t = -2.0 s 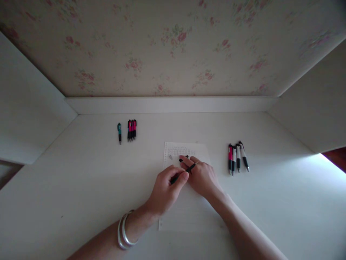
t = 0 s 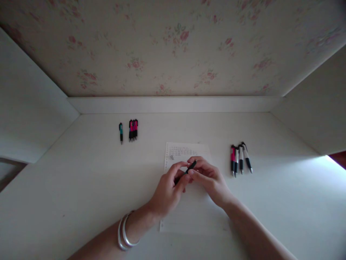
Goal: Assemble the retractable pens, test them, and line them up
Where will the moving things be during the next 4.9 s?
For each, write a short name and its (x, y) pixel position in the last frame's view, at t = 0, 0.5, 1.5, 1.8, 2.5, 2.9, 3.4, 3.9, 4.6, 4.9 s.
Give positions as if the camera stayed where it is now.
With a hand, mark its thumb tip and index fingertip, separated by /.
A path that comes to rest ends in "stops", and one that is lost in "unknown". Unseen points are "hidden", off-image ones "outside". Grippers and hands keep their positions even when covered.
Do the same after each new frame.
silver cone pen tip: (171, 157) (171, 157) (194, 160) (196, 161) (197, 166) stops
left hand: (190, 174)/(189, 166) (184, 170)/(188, 172) (185, 169)/(187, 177) (189, 172)/(190, 178) (192, 175)/(192, 180) (190, 174)/(191, 180) (188, 172)/(188, 184) stops
right hand: (190, 171)/(189, 173) (192, 162)/(186, 170) (195, 159)/(196, 156) (198, 160)/(198, 156) (198, 162)/(198, 163) (195, 163)/(196, 167) (195, 164)/(193, 166) (197, 164)/(191, 162) (197, 164)/(192, 163) (201, 161)/(197, 168)

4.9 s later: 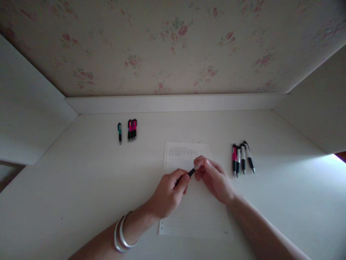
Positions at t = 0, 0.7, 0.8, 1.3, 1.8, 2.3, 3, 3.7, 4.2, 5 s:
teal and black retractable pen: (190, 173) (189, 173) (189, 174) (191, 176) (194, 174) (192, 174) (222, 153) (231, 158) stops
teal and black retractable pen: (119, 133) (119, 133) (119, 133) (119, 133) (119, 133) (119, 133) (119, 133) (119, 133) (119, 133) (111, 131)
left hand: (189, 175)/(189, 188) (188, 174)/(189, 187) (189, 174)/(191, 186) (191, 178)/(193, 187) (193, 178)/(193, 190) (195, 181)/(192, 185) (191, 177)/(191, 173) (193, 180)/(195, 183) (150, 149)/(151, 148) (107, 140)/(107, 144)
right hand: (201, 162)/(197, 169) (196, 166)/(192, 168) (196, 167)/(191, 164) (197, 168)/(190, 171) (209, 156)/(202, 160) (206, 156)/(197, 159) (216, 163)/(212, 160) (198, 170)/(202, 180) (189, 177)/(194, 187) (188, 178)/(194, 188)

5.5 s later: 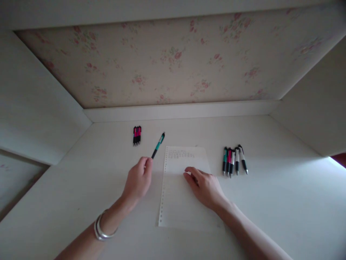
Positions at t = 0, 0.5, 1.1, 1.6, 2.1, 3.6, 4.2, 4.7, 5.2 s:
teal and black retractable pen: (158, 146) (181, 162) (188, 169) (198, 172) (195, 169) (190, 153) (192, 153) (183, 175) (181, 174)
left hand: (150, 159)/(151, 165) (174, 174)/(173, 179) (178, 181)/(175, 189) (179, 183)/(180, 186) (183, 193)/(182, 198) (183, 198)/(180, 200) (183, 197)/(180, 199) (186, 197)/(183, 178) (181, 197)/(187, 181)
right hand: (186, 174)/(185, 174) (188, 175)/(183, 162) (188, 178)/(180, 172) (196, 170)/(194, 172) (194, 165)/(195, 157) (182, 152)/(182, 157) (185, 151)/(184, 154) (186, 171)/(183, 160) (186, 169)/(180, 162)

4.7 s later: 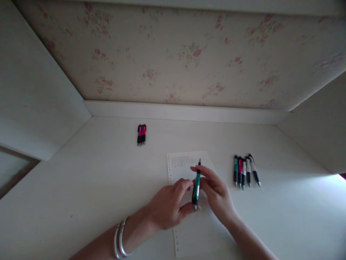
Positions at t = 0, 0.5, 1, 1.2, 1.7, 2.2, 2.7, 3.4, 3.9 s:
teal and black retractable pen: (197, 185) (195, 184) (190, 175) (188, 173) (183, 178) (184, 179) (182, 182) (184, 178) (185, 180)
silver cone pen tip: (200, 161) (198, 163) (206, 168) (206, 164) hidden hidden hidden hidden hidden
left hand: (200, 212)/(195, 187) (196, 211)/(201, 192) (184, 183)/(184, 178) (183, 180)/(183, 175) (184, 182)/(183, 178) (183, 182)/(182, 181) (187, 187)/(185, 180) (183, 180)/(181, 182) (186, 183)/(183, 184)
right hand: (199, 180)/(195, 167) (198, 177)/(191, 169) (207, 169)/(208, 164) (208, 165)/(203, 166) (200, 172)/(203, 189) (199, 174)/(206, 190) (196, 175)/(201, 192) (196, 175)/(195, 176) (195, 180)/(193, 185)

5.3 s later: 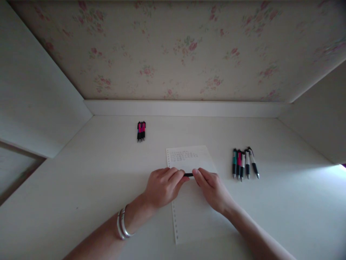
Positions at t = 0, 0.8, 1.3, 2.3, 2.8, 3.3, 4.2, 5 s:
teal and black retractable pen: (184, 175) (180, 181) (183, 175) (180, 171) (181, 168) (185, 171) (187, 178) (186, 176)
black rubber pen grip: hidden hidden hidden (185, 169) (184, 163) (191, 166) (196, 176) (207, 153)
left hand: (186, 178)/(183, 176) (182, 178)/(176, 191) (181, 174)/(180, 180) (179, 169)/(179, 177) (184, 169)/(183, 179) (186, 171)/(184, 185) (192, 179)/(192, 191) (187, 175)/(190, 185)
right hand: (194, 170)/(201, 185) (190, 185)/(186, 186) (190, 176)/(190, 178) (197, 167)/(192, 160) (200, 173)/(192, 170) (194, 178)/(183, 166) (189, 179)/(188, 181) (208, 159)/(205, 156)

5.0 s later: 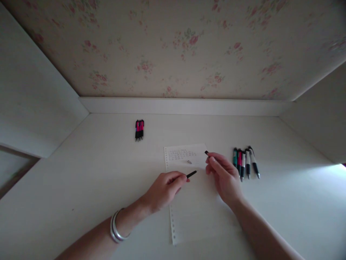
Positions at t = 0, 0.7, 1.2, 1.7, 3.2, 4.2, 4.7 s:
black rubber pen grip: (207, 153) (194, 164) stops
left hand: (187, 176)/(189, 186) (187, 177)/(186, 179) (190, 179)/(188, 184) (188, 177)/(184, 190) (190, 181)/(190, 187) stops
right hand: (209, 159)/(205, 156) (197, 167)/(195, 170) (191, 176)/(188, 176) (190, 176)/(186, 178) stops

